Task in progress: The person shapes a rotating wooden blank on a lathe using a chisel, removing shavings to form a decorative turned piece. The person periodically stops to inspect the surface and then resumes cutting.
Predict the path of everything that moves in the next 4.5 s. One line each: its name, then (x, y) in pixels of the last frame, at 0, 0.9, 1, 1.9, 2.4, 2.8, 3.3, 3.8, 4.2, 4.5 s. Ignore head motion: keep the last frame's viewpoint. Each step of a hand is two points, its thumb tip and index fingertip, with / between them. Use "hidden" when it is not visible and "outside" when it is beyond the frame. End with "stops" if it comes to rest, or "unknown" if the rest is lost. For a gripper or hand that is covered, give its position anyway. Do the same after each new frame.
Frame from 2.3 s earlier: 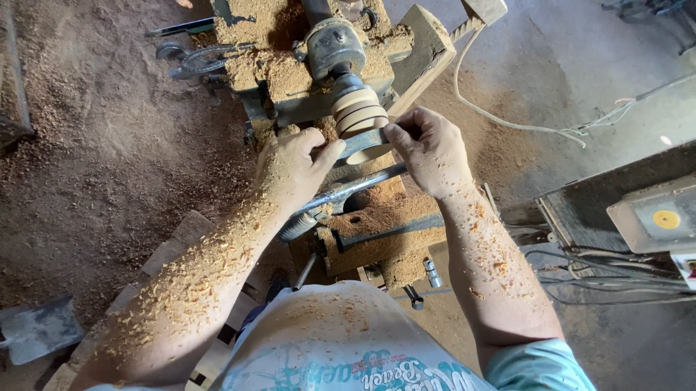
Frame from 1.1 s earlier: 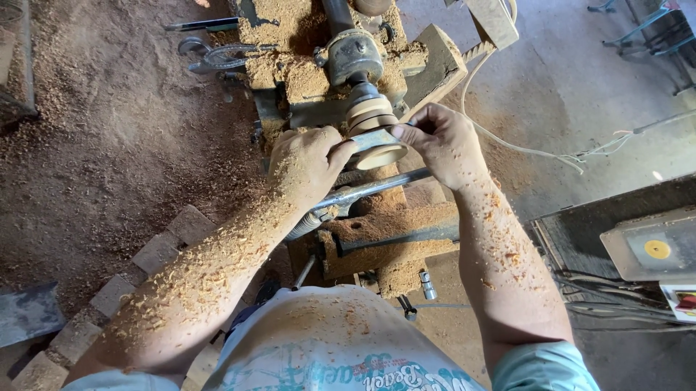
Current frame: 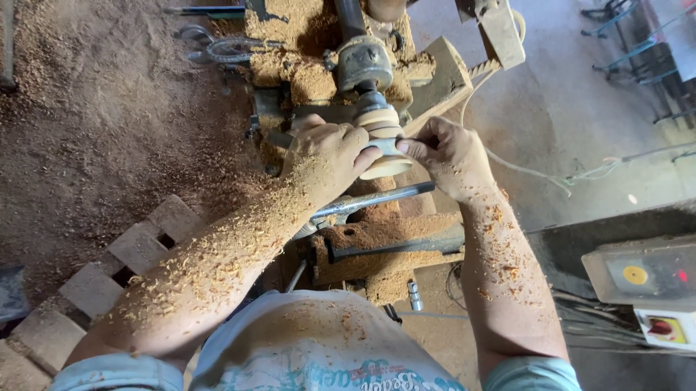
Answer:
gray sandpaper strip: (383, 147) (379, 132) (378, 132) (373, 149) (367, 135) (367, 119) (363, 114) (358, 116) stops
left hand: (376, 144)/(355, 150) (371, 147)/(357, 149) (371, 151)/(357, 152) (361, 157)/(345, 153) (353, 143)/(342, 135) (343, 138)/(346, 118) (334, 127)/(342, 112) (330, 125)/(334, 119) (331, 128)/(328, 122) (335, 128)/(329, 120)
right hand: (399, 142)/(419, 150) (397, 119)/(409, 131) (398, 119)/(407, 130) (389, 137)/(402, 143) (386, 127)/(400, 131) (383, 118)/(399, 118) (383, 88)/(393, 107) (377, 103)/(390, 112) stops

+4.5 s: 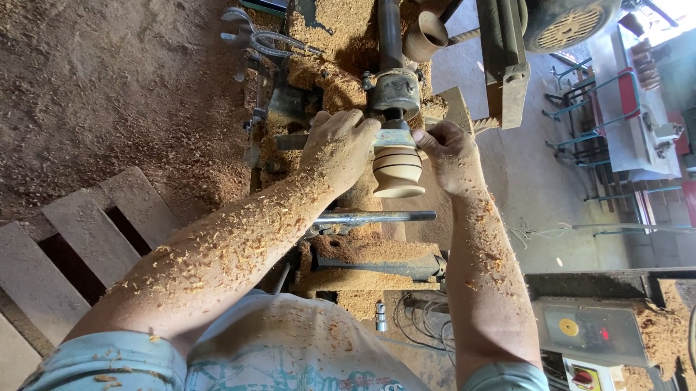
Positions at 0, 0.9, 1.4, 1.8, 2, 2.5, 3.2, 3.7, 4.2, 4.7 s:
gray sandpaper strip: (393, 138) (395, 135) (396, 141) (394, 141) (403, 146) (405, 153) (408, 156) (407, 153) (414, 162) (417, 184)
left hand: (372, 143)/(372, 135) (379, 140)/(375, 138) (371, 150)/(379, 139) (369, 148)/(377, 137) (383, 159)/(392, 146) (378, 175)/(398, 155) (380, 177)/(400, 159) (379, 172)/(404, 151) (382, 181)/(411, 166) (393, 186)/(415, 185)
right hand: (412, 131)/(419, 140) (413, 133)/(427, 136) (412, 140)/(420, 139) (409, 140)/(416, 141) (417, 149)/(410, 149) (419, 157)/(411, 151) (424, 164)/(411, 155) (427, 165)/(415, 151) (437, 181)/(420, 161) (424, 192)/(426, 182)

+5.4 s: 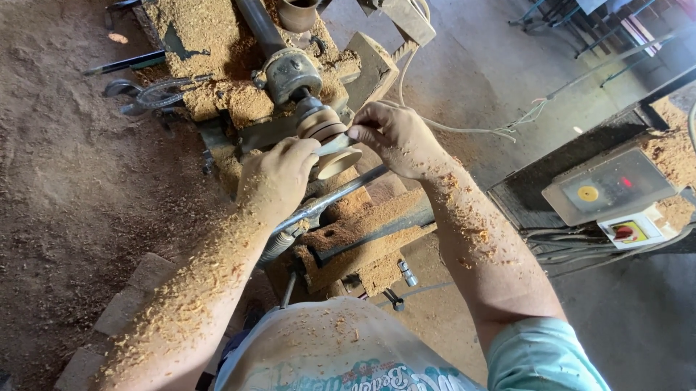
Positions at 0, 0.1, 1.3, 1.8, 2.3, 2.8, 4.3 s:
gray sandpaper strip: (332, 144) (328, 145) (318, 133) (333, 139) (339, 153) (336, 152) (351, 154)
left hand: (315, 155)/(317, 147) (311, 154)/(314, 145) (310, 139)/(300, 142) (326, 157)/(317, 159) (328, 173)/(325, 172) (322, 180)/(325, 176) (327, 172)/(351, 155)
right hand: (350, 133)/(354, 132) (347, 134)/(350, 131) (334, 131)/(346, 128) (339, 132)/(345, 131) (347, 151)/(344, 149) (344, 151)/(342, 149) (363, 155)/(360, 152)

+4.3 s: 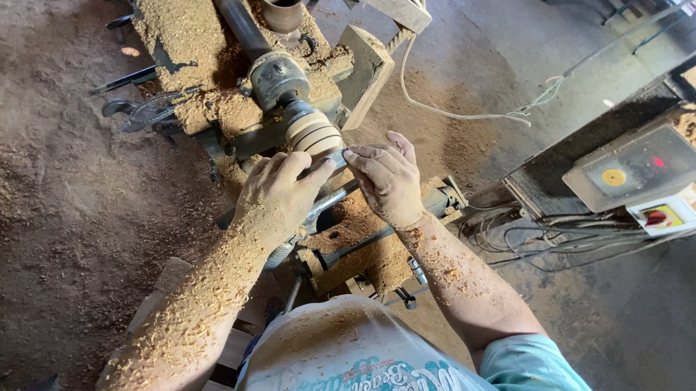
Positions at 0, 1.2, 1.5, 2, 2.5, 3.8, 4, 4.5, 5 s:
gray sandpaper strip: (336, 161) (342, 162) (343, 155) (340, 159) (331, 156) (342, 199) (348, 201) (228, 353) (125, 338)
left hand: (313, 181)/(335, 162) (329, 173)/(327, 159) (326, 172)/(340, 163) (322, 173)/(337, 163) (319, 168)/(337, 161) (321, 213)/(325, 203) (326, 224)/(327, 204) (200, 390)/(201, 367) (103, 355)/(107, 336)
right hand: (349, 161)/(346, 158) (358, 167)/(357, 158) (369, 155)/(370, 137) (351, 139)/(367, 150) (338, 139)/(357, 151) (261, 331)/(284, 308) (276, 367)/(290, 348) outside/(318, 383) (183, 345)/(205, 305)

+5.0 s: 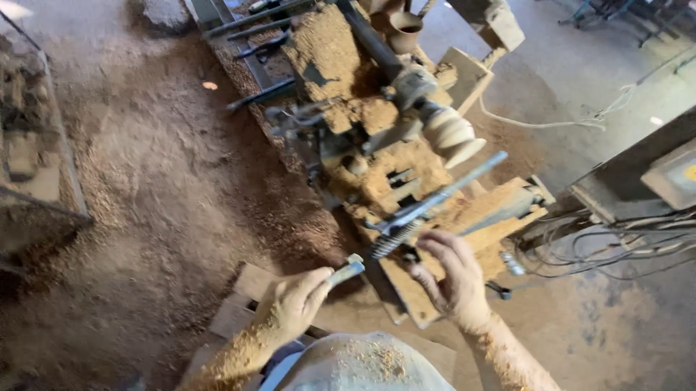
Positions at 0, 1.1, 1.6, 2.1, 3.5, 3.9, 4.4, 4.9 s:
gray sandpaper strip: (344, 273) (297, 251) (365, 169) (371, 167) hidden hidden hidden hidden
steel tool rest bar: (444, 193) (454, 187) (464, 178) (460, 186) (455, 190) stops
round tan polishing lump: (355, 164) hidden hidden hidden (384, 196) (393, 193) (408, 169) (418, 164)
left hand: (329, 284)/(330, 270) (282, 275)/(286, 250) (348, 183)/(358, 183) (358, 174)/(377, 159) (379, 171)/(402, 133) (403, 161)/(410, 143) (413, 111)/(420, 122) (418, 106)/(421, 120)
right hand: (410, 269)/(419, 243) (357, 194)/(365, 202) (380, 179)/(384, 190) (373, 178)/(375, 190) (364, 162)/(408, 135) (427, 153)/(433, 134) (386, 155)/(413, 118) (383, 150)/(425, 113)

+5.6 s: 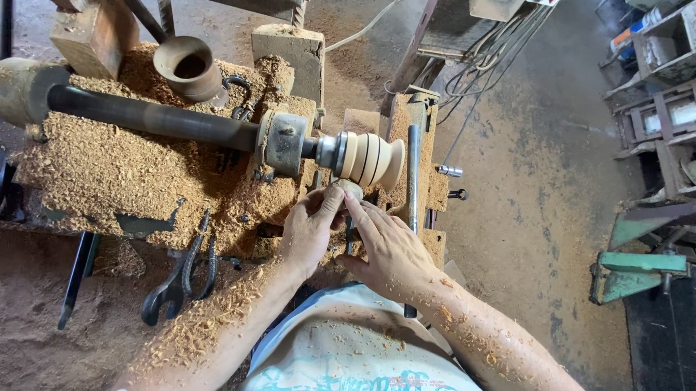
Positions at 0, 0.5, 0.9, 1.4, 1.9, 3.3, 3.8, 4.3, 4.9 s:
round tan polishing lump: (345, 195) (343, 193) (351, 196) (354, 197) (363, 198) (361, 197) (379, 202) (364, 200) (351, 198)
left hand: (339, 188)/(345, 201) (327, 176)/(344, 204) (340, 183)/(351, 213) (346, 179)/(353, 210) (356, 183)/(365, 204) (349, 176)/(355, 196) (380, 184)/(382, 192) (354, 188)/(366, 200) (351, 197)/(354, 193)
right hand: (340, 261)/(349, 191) (342, 245)/(335, 194) (347, 234)/(340, 198) (349, 239)/(344, 198) (358, 232)/(351, 201) (353, 234)/(349, 209) (368, 222)/(376, 215) (353, 237)/(357, 216) (353, 232)/(352, 217)

